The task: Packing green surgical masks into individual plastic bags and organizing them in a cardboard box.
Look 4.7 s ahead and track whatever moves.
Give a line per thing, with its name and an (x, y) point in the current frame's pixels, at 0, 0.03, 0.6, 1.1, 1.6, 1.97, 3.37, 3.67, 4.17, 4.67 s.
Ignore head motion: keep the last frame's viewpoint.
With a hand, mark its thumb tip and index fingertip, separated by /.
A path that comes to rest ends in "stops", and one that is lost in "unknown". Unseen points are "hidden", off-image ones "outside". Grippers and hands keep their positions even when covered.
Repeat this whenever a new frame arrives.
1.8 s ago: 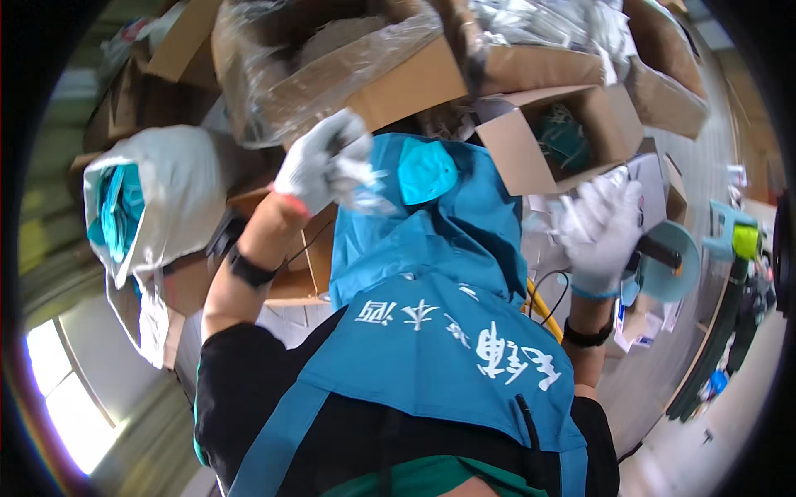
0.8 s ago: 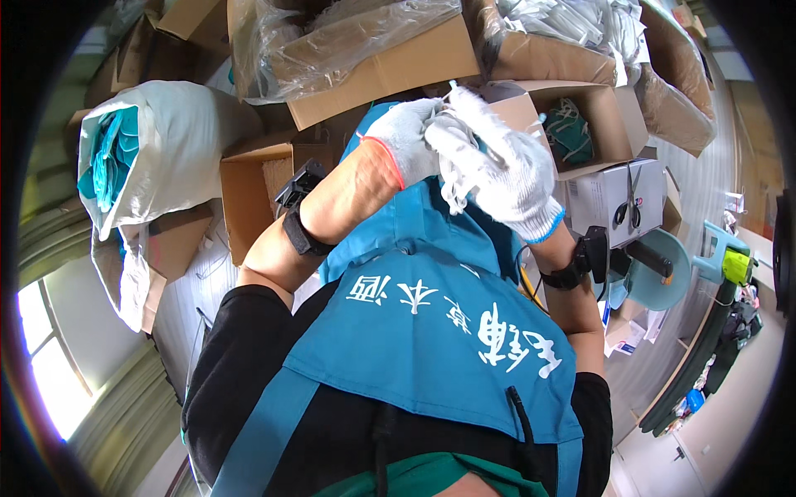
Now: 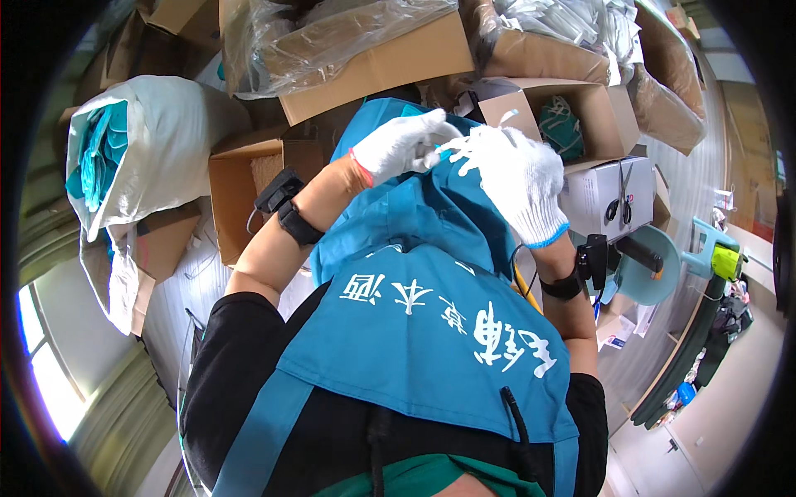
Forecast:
bunch of white elastic ear loops: (458, 152) (457, 151) (478, 149) (490, 201) (539, 261) (629, 214) (384, 92) (376, 83) (460, 146) outside
left hand: (444, 116)/(458, 138) (446, 117)/(461, 140) (472, 149)/(462, 168) (476, 214)/(473, 229) (451, 270)/(422, 275) (277, 153)/(283, 155) (382, 89)/(391, 102) (376, 80)/(393, 88) (457, 150)/(465, 167) outside
right hand: (478, 162)/(480, 137) (478, 162)/(480, 136) (492, 160)/(495, 146) (493, 197)/(488, 193) (570, 239)/(567, 251) (647, 188)/(639, 193) (466, 168)/(447, 153) (496, 154)/(477, 147) (518, 154)/(500, 136) (495, 177)/(484, 175)

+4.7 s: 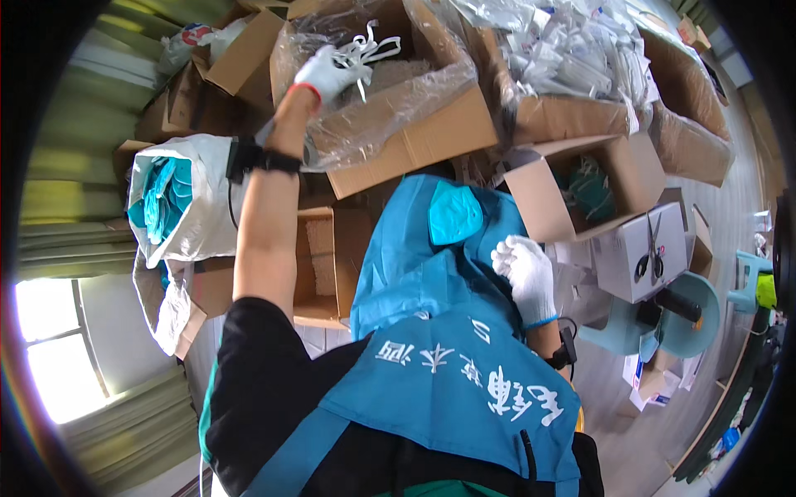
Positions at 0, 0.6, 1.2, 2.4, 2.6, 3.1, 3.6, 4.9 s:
teal folded masks without loops: (454, 214) (454, 214) (442, 216) (170, 163) (168, 185) hidden hidden hidden
left hand: (375, 68)/(358, 61) (370, 109)/(370, 97) (441, 200)/(420, 184) (174, 176)/(170, 169) (164, 200)/(165, 184) (161, 217)/(161, 209) (170, 187)/(166, 170) (537, 209)/(540, 187)
right hand: (524, 245)/(514, 243) (510, 245)/(506, 243) (454, 217)/(459, 207) (458, 219)/(453, 219) (459, 222)/(453, 224) (446, 221)/(440, 224) (601, 173)/(599, 172) (577, 217)/(572, 211)

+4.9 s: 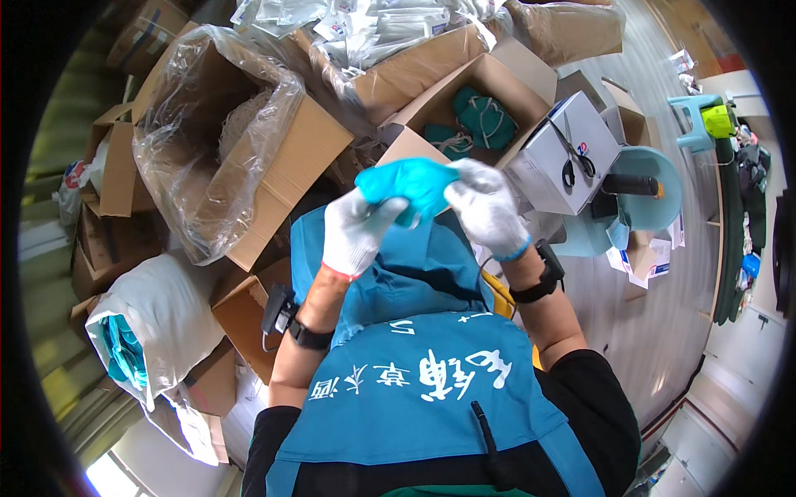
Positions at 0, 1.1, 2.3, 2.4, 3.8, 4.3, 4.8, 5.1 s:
teal folded mask: (408, 186) (308, 236) (279, 172) (279, 172) (335, 179) (345, 213) (431, 165) (387, 155)
teal folded mask: (486, 121) (480, 101) (389, 167) (392, 173) (347, 184) (342, 227) (438, 174) (381, 167)
bunch of white elastic ear loops: hidden hidden hidden hidden (368, 254) (398, 253) (427, 253) (393, 252)
left hand: (399, 207)/(392, 181) (302, 253)/(304, 246) (259, 225)/(276, 217) (257, 224)/(274, 216) (338, 216)/(341, 216) (304, 197)/(308, 205) (333, 184)/(341, 203) (382, 191)/(391, 190)
right hand: (446, 188)/(438, 186) (491, 87)/(491, 84) (388, 149)/(377, 126) (388, 158)/(379, 136) (330, 214)/(328, 211) (318, 253)/(328, 260) (417, 197)/(412, 205) (398, 217)/(408, 205)

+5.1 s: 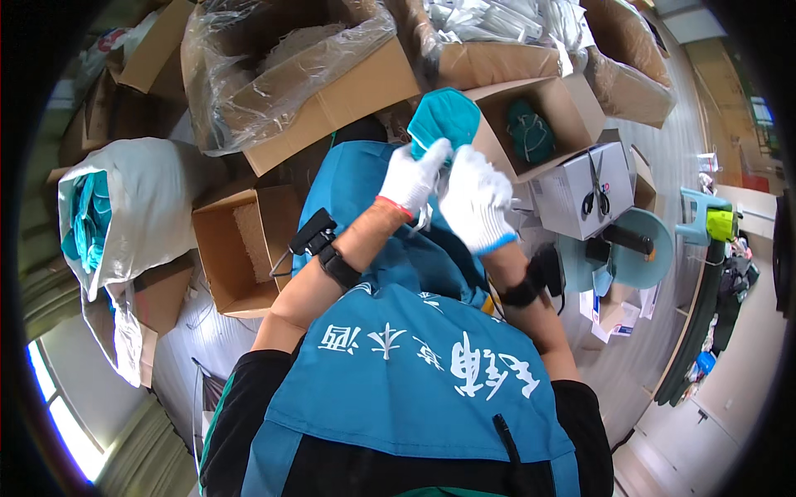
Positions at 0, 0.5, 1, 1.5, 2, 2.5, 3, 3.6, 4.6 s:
teal folded mask: (444, 122) (454, 131) (430, 148) (499, 157) (524, 131) stops
teal folded mask: (449, 124) (467, 134) (433, 152) (512, 165) hidden hidden hidden hidden hidden
bunch of white elastic ear loops: (429, 205) (404, 199) (405, 175) (406, 159) (398, 142) (388, 136) (386, 147) (378, 195) (437, 196)
left hand: (447, 143)/(449, 148) (431, 137)/(429, 161) (398, 132)/(399, 126) (406, 110)/(411, 118) (385, 74)/(415, 104) (349, 64)/(377, 77) (342, 78)/(360, 88) (301, 176)/(289, 175) (432, 195)/(428, 217)
right hand: (447, 174)/(459, 167) (448, 143)/(441, 144) (406, 160)/(411, 160) (470, 191)/(477, 170) (433, 154)/(428, 119) (419, 142)/(399, 146) (409, 174)/(404, 189) (411, 194)/(411, 216) (479, 176)/(459, 184)

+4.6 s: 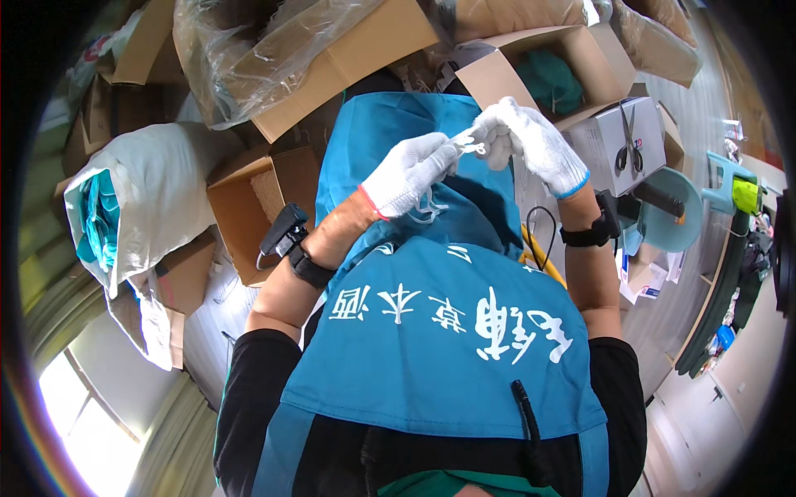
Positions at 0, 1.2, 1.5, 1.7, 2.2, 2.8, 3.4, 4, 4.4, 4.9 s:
bunch of white elastic ear loops: (460, 149) (430, 218) (314, 165) (326, 116) (374, 164) (404, 197) (348, 151) (348, 209) (311, 216) (310, 193)
left hand: (455, 148)/(452, 173) (425, 213)/(406, 242) (274, 137)/(278, 156) (309, 69)/(322, 116) (374, 100)/(391, 123) (396, 178)/(402, 183) (319, 98)/(353, 131) (349, 196)/(351, 194) (330, 231)/(328, 226) (309, 198)/(321, 206)
right hand: (505, 127)/(484, 136) (476, 244)/(481, 248) (566, 184)/(566, 205) (526, 146)/(509, 153) (383, 122)/(372, 142) (454, 212)/(460, 217) (376, 146)/(383, 133) (478, 215)/(483, 226) (376, 92)/(359, 111) (369, 111)/(356, 122)

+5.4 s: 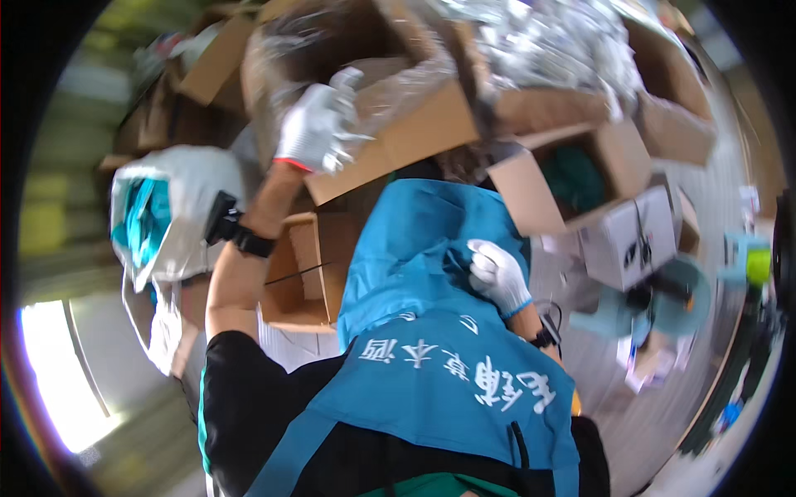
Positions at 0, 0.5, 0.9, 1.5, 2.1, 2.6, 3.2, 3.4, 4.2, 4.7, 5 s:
teal folded mask: (573, 179) (573, 179) (573, 179) (555, 196) (554, 168) stops
teal folded mask: hidden hidden hidden hidden (576, 167) (579, 180) (621, 172) (570, 170) (429, 177) (432, 116) (416, 97)
teal folded mask: hidden hidden hidden hidden hidden hidden (585, 182) (581, 179) (570, 170) (590, 168) (613, 151)
left hand: (332, 114)/(347, 99) (338, 90)/(331, 72) (367, 128)/(345, 82) (365, 123)/(349, 87) unknown
right hand: (483, 243)/(472, 243) (559, 179)/(555, 172) (588, 171)/(597, 165) (563, 194)/(565, 195) (577, 197)/(578, 193) (592, 185)/(591, 170) (632, 177)/(626, 182) (598, 183)/(588, 185) (570, 188)/(565, 180) (604, 162)/(605, 165) (635, 158)/(633, 153)

